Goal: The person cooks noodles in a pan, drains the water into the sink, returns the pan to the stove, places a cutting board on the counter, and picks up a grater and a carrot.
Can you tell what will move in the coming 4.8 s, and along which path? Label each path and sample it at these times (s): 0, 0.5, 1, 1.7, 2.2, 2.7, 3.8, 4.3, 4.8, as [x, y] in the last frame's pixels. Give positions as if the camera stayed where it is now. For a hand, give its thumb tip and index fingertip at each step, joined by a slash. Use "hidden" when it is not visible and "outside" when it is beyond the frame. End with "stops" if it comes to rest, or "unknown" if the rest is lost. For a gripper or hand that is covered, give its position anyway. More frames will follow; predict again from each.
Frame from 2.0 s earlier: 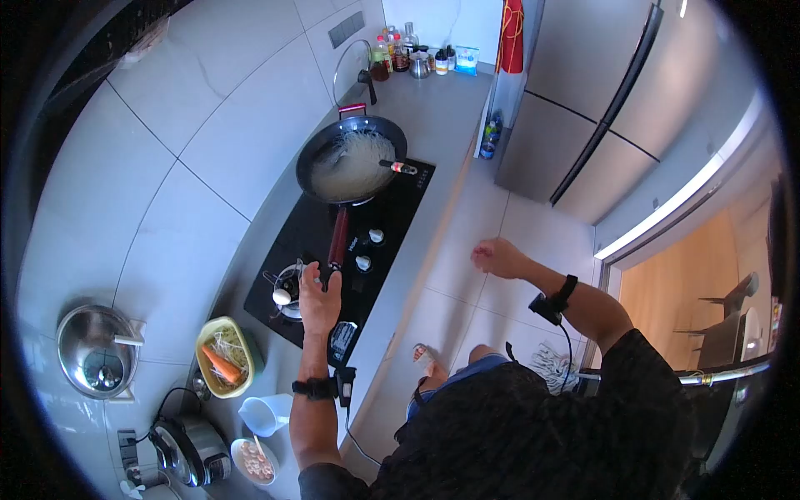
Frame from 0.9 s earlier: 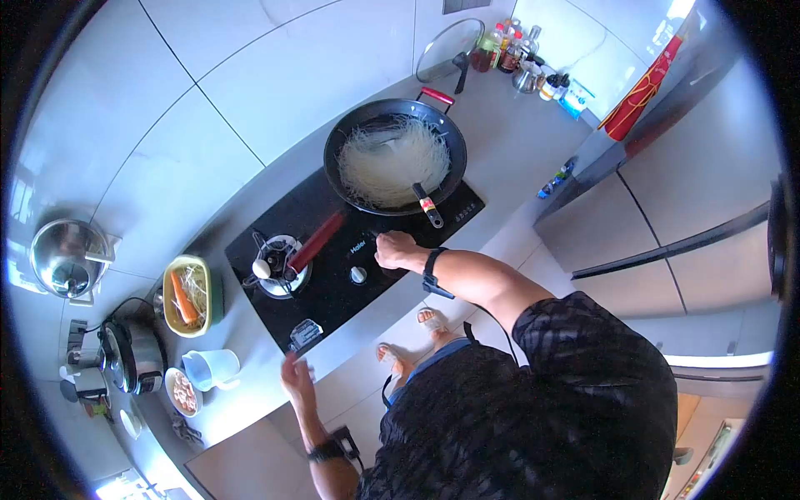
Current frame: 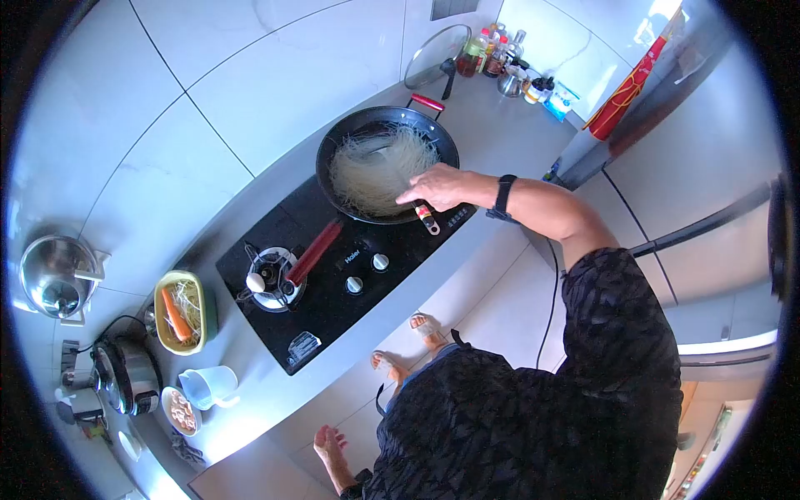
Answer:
black wok with red handles: [388, 165] [388, 165] [388, 165] [388, 165] [388, 165] [388, 165] [382, 163] [386, 215] [307, 424]
metal spatula: [414, 197] [434, 138] [426, 147] [437, 154] [496, 123] [479, 160] [478, 176] stops
left hand: [328, 430]/[328, 425] [349, 439]/[348, 439] [350, 436]/[348, 433] [352, 430]/[347, 428] [351, 426]/[349, 422] [342, 424]/[340, 422] [306, 262]/[307, 279] [341, 370]/[341, 376] outside
right hand: [426, 203]/[406, 202] [437, 133]/[437, 139] [435, 143]/[435, 147] [452, 150]/[448, 148] [514, 130]/[510, 127] [487, 179]/[480, 167] [399, 93]/[410, 102] [384, 113]/[399, 120] [232, 316]/[257, 313]

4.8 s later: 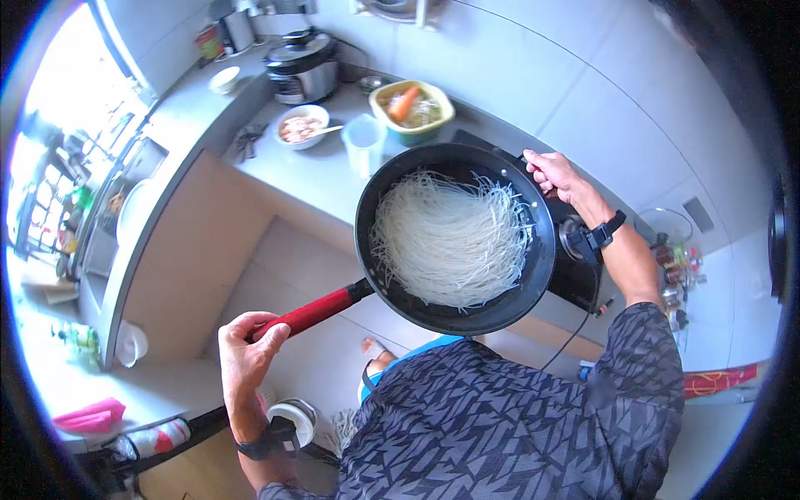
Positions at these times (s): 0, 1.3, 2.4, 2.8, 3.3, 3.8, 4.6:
black wok with red handles: [455, 239] [105, 215] [99, 219] [100, 227] [101, 233] [104, 236] [109, 241]
left hand: [285, 327]/[278, 322] [66, 300]/[68, 301] [61, 295]/[62, 298] [61, 302]/[62, 305] [61, 305]/[62, 309] [63, 307]/[65, 311] [66, 311]/[69, 316]
right hand: [526, 152]/[533, 170] [127, 135]/[134, 142] [117, 158]/[121, 162] [116, 167]/[123, 172] [118, 173]/[125, 177] [120, 175]/[128, 180] [125, 180]/[134, 185]

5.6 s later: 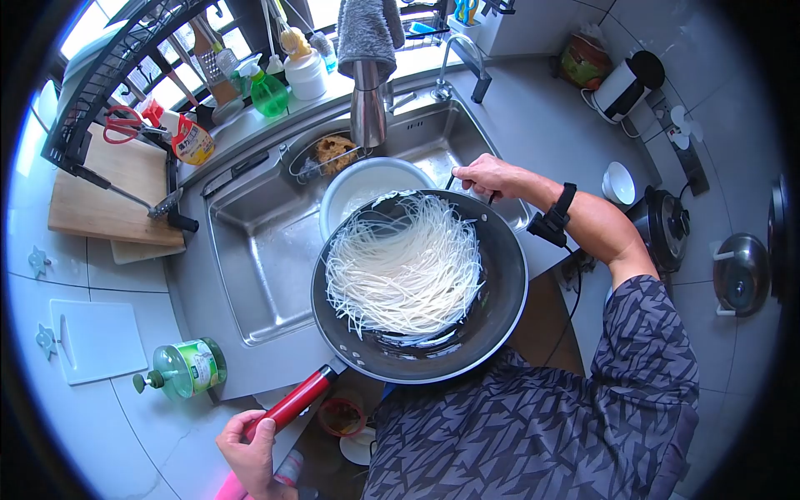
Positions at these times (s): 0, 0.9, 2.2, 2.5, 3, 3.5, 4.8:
black wok with red handles: [419, 286] [414, 267] [439, 284] [435, 289] [426, 294] [423, 298] [438, 275]
left hand: [268, 420]/[264, 417] [276, 401]/[264, 396] [273, 407]/[267, 403] [271, 415]/[266, 412] [266, 430]/[263, 423] [264, 440]/[262, 435] [282, 396]/[272, 390]
right hand: [456, 170]/[467, 189] [476, 156]/[482, 177] [490, 171]/[501, 192] [479, 174]/[488, 193] [461, 177]/[474, 196] [456, 181]/[466, 198] [507, 168]/[511, 189]

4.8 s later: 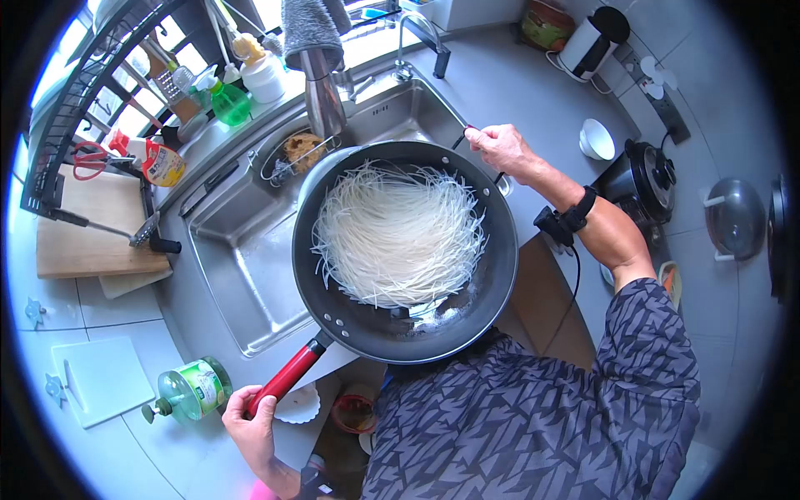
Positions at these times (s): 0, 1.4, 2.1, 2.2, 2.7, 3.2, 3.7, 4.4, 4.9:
black wok with red handles: [405, 252] [568, 302] [573, 297] [574, 295] [576, 289] [575, 275] [576, 277] [578, 265] [582, 265]
left hand: [269, 398]/[260, 393] [499, 304]/[491, 295] [531, 213]/[530, 207] [540, 207]/[539, 203] [554, 206]/[554, 204] [534, 196]/[535, 193] [530, 199]/[528, 198] [537, 186]/[535, 184] [550, 185]/[547, 183]
right hand: [467, 132]/[476, 153] [619, 287]/[614, 297] [618, 327]/[608, 334] [615, 332]/[604, 338] [609, 330]/[598, 335] [618, 312]/[611, 318] [622, 307]/[619, 319] [624, 299]/[617, 309] [623, 300]/[615, 311]

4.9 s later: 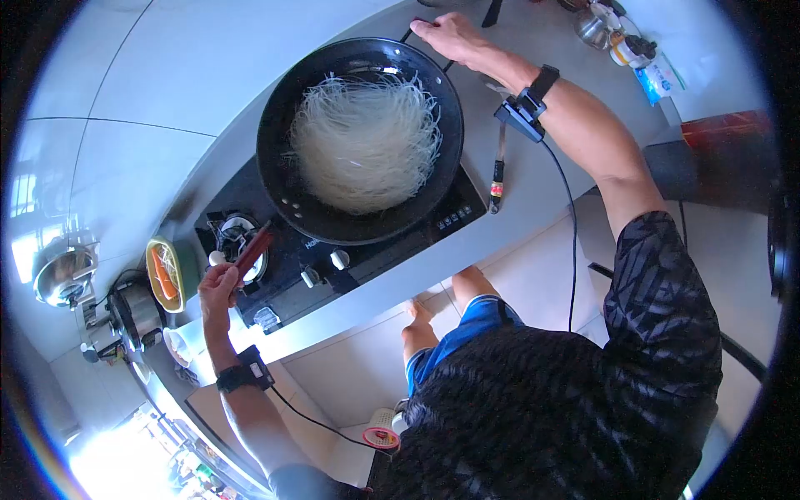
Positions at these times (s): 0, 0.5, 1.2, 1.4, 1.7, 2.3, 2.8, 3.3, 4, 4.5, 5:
left hand: [233, 268]/[235, 267] [231, 375]/[229, 366] [386, 470]/[388, 471] [397, 464]/[398, 464] [382, 463]/[383, 461] [398, 467]/[399, 466] [396, 466]/[398, 465] [421, 446]/[424, 447] [411, 445]/[415, 444] stops
right hand: [410, 27]/[433, 41] [456, 211]/[459, 211] [313, 302]/[319, 291] [328, 286]/[330, 279] [336, 282]/[336, 275] [314, 273]/[335, 271] [323, 282]/[336, 253] [327, 276]/[334, 260] stops

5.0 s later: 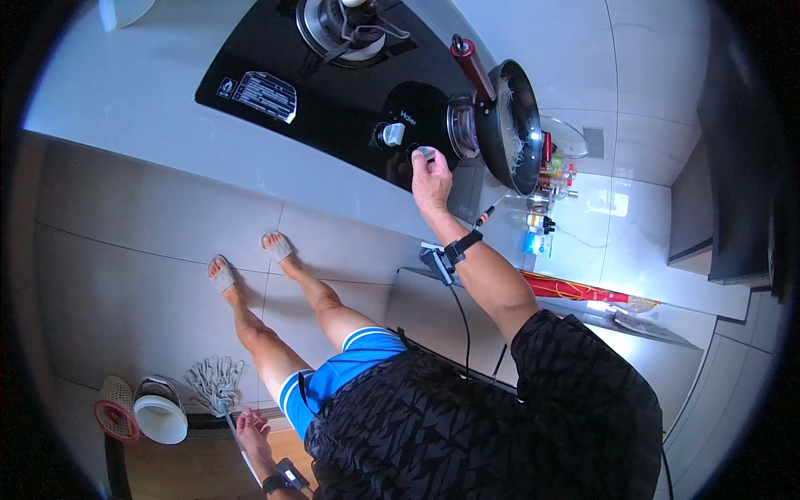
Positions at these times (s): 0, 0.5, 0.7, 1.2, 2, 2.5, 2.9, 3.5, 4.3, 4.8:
metal spatula: [492, 207] [492, 207] [492, 207] [492, 207] [496, 203] [512, 215] [505, 210] stops
oil jug with green lid: [551, 165] [551, 165] [551, 165] [551, 165] [551, 165] [551, 165] [551, 165] [555, 169] [558, 182] [558, 182]
left hand: [248, 411]/[247, 410] [246, 410]/[245, 410] [245, 411]/[244, 411] [229, 410]/[231, 414] [333, 415]/[329, 412] [342, 389]/[336, 386] [394, 353]/[387, 352] [502, 277]/[495, 277] [454, 311]/[446, 312] [455, 309]/[447, 310]
right hand: [415, 152]/[422, 150] [414, 154]/[423, 152] [415, 155]/[423, 151] [423, 174]/[432, 169] [498, 218]/[493, 224] [519, 245]/[515, 247] [539, 219]/[534, 220] [552, 169]/[546, 172] [549, 175]/[543, 178] [554, 151]/[548, 153]

